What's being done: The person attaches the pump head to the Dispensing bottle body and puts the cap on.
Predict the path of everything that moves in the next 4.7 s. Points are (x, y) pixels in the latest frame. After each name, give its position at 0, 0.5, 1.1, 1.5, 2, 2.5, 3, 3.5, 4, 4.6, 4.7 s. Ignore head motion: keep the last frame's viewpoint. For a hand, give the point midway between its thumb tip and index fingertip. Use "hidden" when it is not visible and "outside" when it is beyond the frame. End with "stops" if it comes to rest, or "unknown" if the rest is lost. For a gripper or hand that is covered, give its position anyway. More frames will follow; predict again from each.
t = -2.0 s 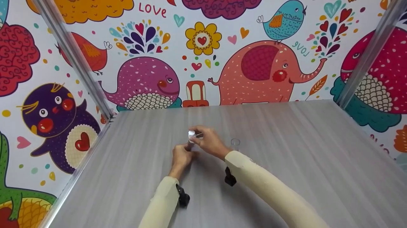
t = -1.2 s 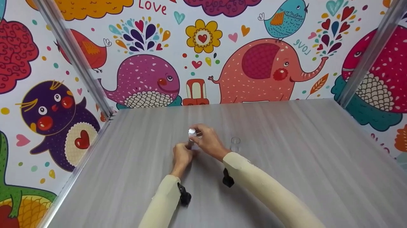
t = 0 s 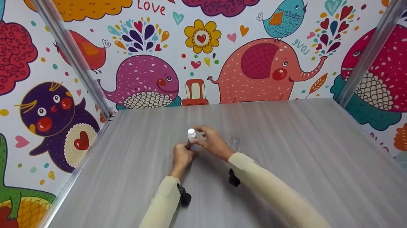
right hand: (191, 138) (196, 139) (206, 142) (213, 142) (222, 142) (230, 143) (233, 145) (231, 147) stops

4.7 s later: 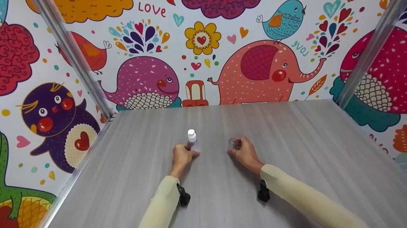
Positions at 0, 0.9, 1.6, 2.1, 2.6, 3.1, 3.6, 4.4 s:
clear plastic cap: (233, 144) (231, 138) (228, 133) (223, 130) (218, 127) (212, 126) (204, 126) (198, 125)
right hand: (231, 150) (230, 143) (227, 139) (221, 136) (217, 131) (211, 127) (206, 127) (198, 126)

